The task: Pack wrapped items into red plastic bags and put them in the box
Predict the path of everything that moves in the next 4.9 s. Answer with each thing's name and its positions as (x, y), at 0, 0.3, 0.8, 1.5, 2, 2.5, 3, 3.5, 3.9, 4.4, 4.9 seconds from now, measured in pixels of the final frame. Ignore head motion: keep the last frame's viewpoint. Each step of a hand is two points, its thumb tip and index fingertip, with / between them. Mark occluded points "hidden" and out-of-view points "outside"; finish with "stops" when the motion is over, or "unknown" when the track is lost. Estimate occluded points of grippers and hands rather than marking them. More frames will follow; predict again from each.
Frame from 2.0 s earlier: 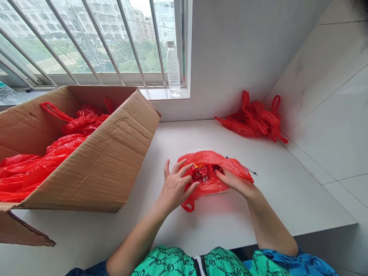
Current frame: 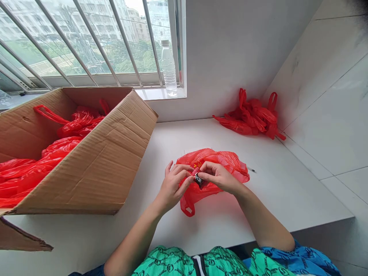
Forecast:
red plastic bag: (213, 175) (213, 175) (213, 175) (215, 180) (201, 191) (195, 190) (193, 195) (196, 188) (191, 192) (185, 174) (190, 180)
left hand: (191, 177)/(192, 183) (187, 175)/(189, 183) (197, 225)/(202, 209) (155, 145)/(150, 143) (185, 145)/(182, 141) (199, 171)/(198, 152) (198, 156)/(199, 170) (188, 145)/(196, 145) (186, 146)/(190, 144) (166, 155)/(158, 143) (189, 170)/(185, 155)
right hand: (200, 175)/(202, 177) (202, 175)/(205, 177) (242, 179)/(235, 179) (262, 122)/(256, 128) (199, 146)/(192, 134) (198, 142)/(198, 138) (189, 159)/(181, 146) (197, 152)/(194, 148) (203, 160)/(217, 168) (228, 184)/(225, 175) (185, 178)/(186, 151)

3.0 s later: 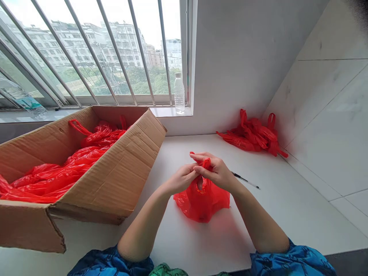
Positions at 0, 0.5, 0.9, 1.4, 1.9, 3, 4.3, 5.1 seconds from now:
red plastic bag: (202, 199) (203, 194) (200, 195) (192, 184) (196, 190) (197, 192) hidden (55, 168)
left hand: (205, 166)/(205, 180) (196, 157)/(203, 157) (195, 157)/(198, 156) (175, 165)/(168, 154) (195, 182)/(191, 167) (190, 185)/(195, 179) unknown
right hand: (197, 169)/(190, 157) (204, 163)/(201, 160) (209, 171)/(222, 179) (234, 197)/(230, 188) (192, 190)/(193, 163) (197, 189)/(200, 185) (231, 190)/(233, 198) (236, 144)/(240, 141)

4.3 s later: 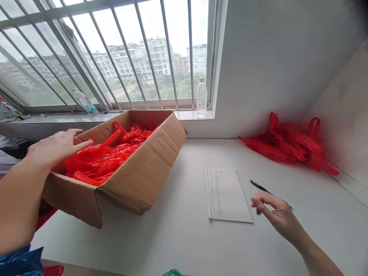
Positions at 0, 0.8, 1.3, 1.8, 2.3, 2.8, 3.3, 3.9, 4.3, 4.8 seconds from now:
red plastic bag: (265, 147) (260, 143) (230, 170) (221, 197) (219, 185) (222, 181) (224, 193) (230, 193) (227, 193) (225, 194)
right hand: (253, 201)/(255, 211) (263, 151)/(268, 147) (249, 164)/(243, 159) (232, 191)/(230, 187) (243, 185)/(245, 182) (257, 173)/(258, 178) (231, 190)/(233, 193) (228, 190)/(227, 188) (234, 206)/(231, 186) (225, 194)/(216, 183)

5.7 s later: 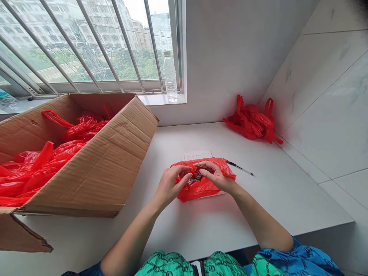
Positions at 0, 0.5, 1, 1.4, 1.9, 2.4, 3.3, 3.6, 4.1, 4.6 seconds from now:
left hand: (191, 174)/(193, 172) (189, 172)/(186, 176) (188, 175)/(189, 175) (191, 183)/(193, 172) (190, 175)/(193, 167) (185, 172)/(188, 168) (190, 179)/(189, 184) (191, 180)/(189, 180) (190, 177)/(191, 169) (190, 183)/(193, 174)
right hand: (200, 171)/(195, 167) (202, 167)/(196, 164) (209, 167)/(203, 163) (206, 169)/(203, 164) (202, 167)/(199, 169) (208, 166)/(205, 165) (197, 175)/(191, 168) (198, 177)/(191, 169) (198, 177)/(193, 172) (204, 170)/(200, 167)

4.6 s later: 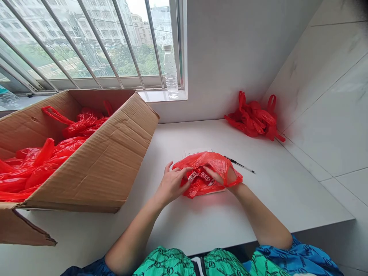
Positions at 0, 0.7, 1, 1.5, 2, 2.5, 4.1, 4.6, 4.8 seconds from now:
red plastic bag: (206, 173) (205, 173) (203, 172) (205, 170) (200, 153) (201, 161) (198, 175) (199, 182) (199, 182)
left hand: (191, 180)/(194, 172) (192, 179)/(196, 164) (197, 206)/(198, 184) (201, 191)/(197, 190) (161, 126)/(161, 118) (197, 149)/(199, 132) unknown
right hand: (205, 167)/(200, 164) (205, 170)/(199, 160) (226, 192)/(217, 184) (223, 153)/(232, 151) (236, 114)/(228, 116) (192, 142)/(185, 145) (204, 186)/(204, 156) (197, 179)/(195, 162) (197, 180)/(195, 163)

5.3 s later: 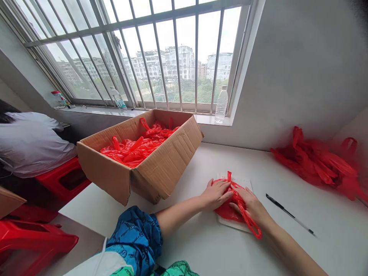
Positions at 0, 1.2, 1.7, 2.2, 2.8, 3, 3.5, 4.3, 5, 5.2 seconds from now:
red plastic bag: (231, 205) (140, 132) (159, 128) hidden hidden hidden hidden hidden hidden hidden
red plastic bag: hidden (326, 160) (326, 160) (329, 160) (310, 166) (250, 181) (235, 185) (242, 183) (243, 193) (249, 191)
left hand: (234, 195)/(234, 182) (149, 120)/(138, 122) unknown
right hand: (233, 202)/(230, 191) (287, 223)/(281, 217) (280, 198)/(271, 199) (309, 153)/(310, 149) (332, 141)/(317, 140) (281, 164)/(270, 167) (237, 186)/(234, 177) (250, 189)/(251, 191) (247, 189)/(245, 196) (241, 205)/(244, 188)

